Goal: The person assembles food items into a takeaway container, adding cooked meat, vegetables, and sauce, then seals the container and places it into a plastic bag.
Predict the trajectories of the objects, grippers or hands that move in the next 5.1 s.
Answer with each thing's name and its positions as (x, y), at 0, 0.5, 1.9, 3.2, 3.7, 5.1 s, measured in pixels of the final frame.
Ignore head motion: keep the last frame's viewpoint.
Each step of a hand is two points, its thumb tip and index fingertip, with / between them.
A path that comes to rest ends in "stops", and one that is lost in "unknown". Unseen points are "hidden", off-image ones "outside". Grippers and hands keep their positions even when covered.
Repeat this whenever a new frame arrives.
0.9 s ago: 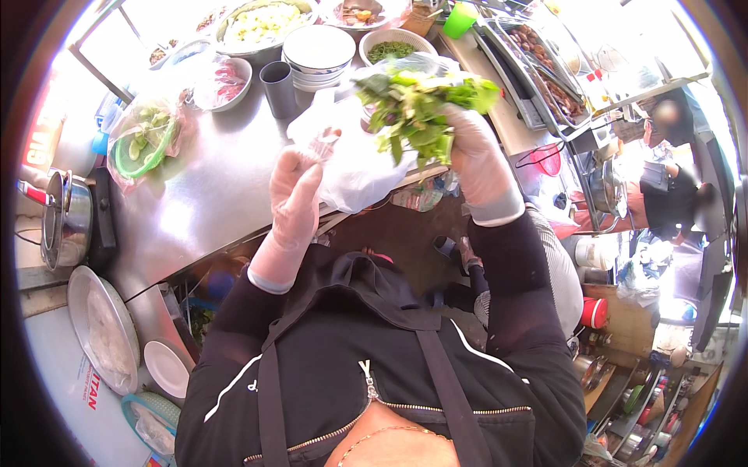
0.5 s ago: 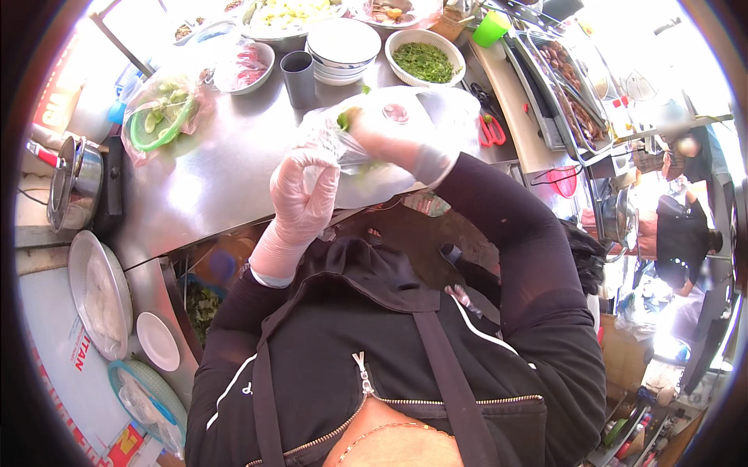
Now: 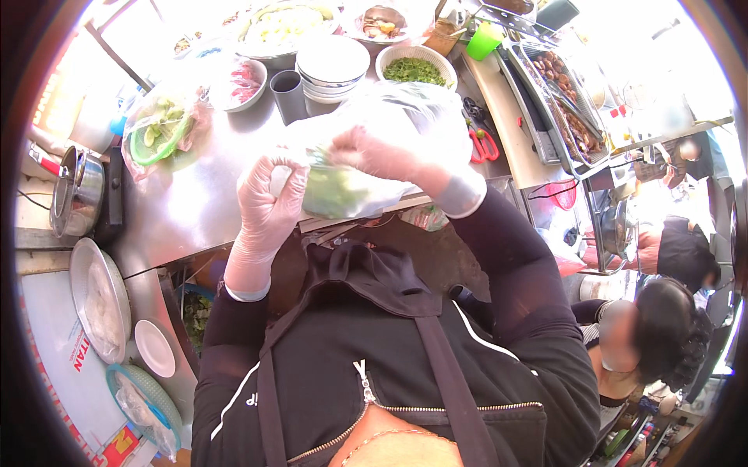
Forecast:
bunch of leafy greens: (333, 187) (360, 170) (353, 155) (368, 157) (356, 163) (615, 321)
plastic bag with white takeaway box: (380, 158) (388, 151) (374, 159) (391, 156) (388, 156) (614, 335)
left hand: (304, 169)/(298, 166) (317, 97)/(324, 86) (388, 104)/(392, 109) (383, 117)/(384, 111) (383, 128)/(391, 126) (639, 343)/(635, 341)
right hand: (339, 163)/(336, 153) (431, 91)/(425, 74) (391, 143)/(393, 137) (393, 111)/(391, 107) (397, 108)/(393, 99) (597, 354)/(599, 335)

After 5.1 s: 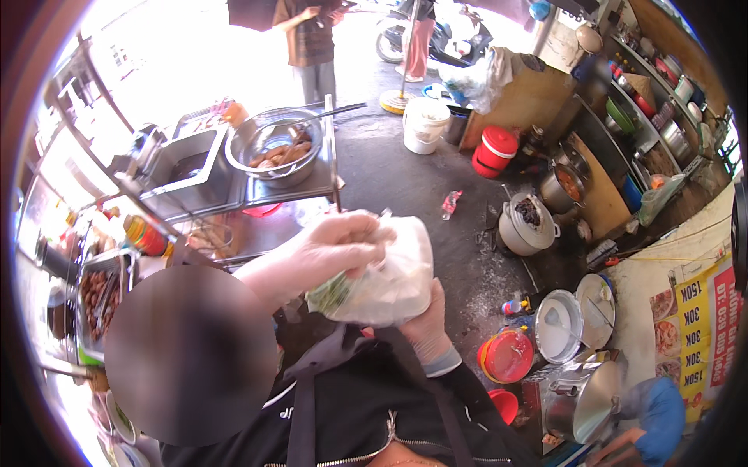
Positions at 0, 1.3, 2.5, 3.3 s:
bunch of leafy greens: (331, 292) (380, 68) (358, 62) (339, 39)
plastic bag with white takeaway box: (376, 274) (394, 62) (365, 57) (349, 37)
left hand: (381, 254)/(390, 242) (398, 33)/(398, 35) (360, 33)/(360, 32) (380, 33)/(371, 28)
right hand: (431, 276)/(401, 261) (416, 67)/(399, 69) (377, 60)/(364, 66) (368, 50)/(355, 57)

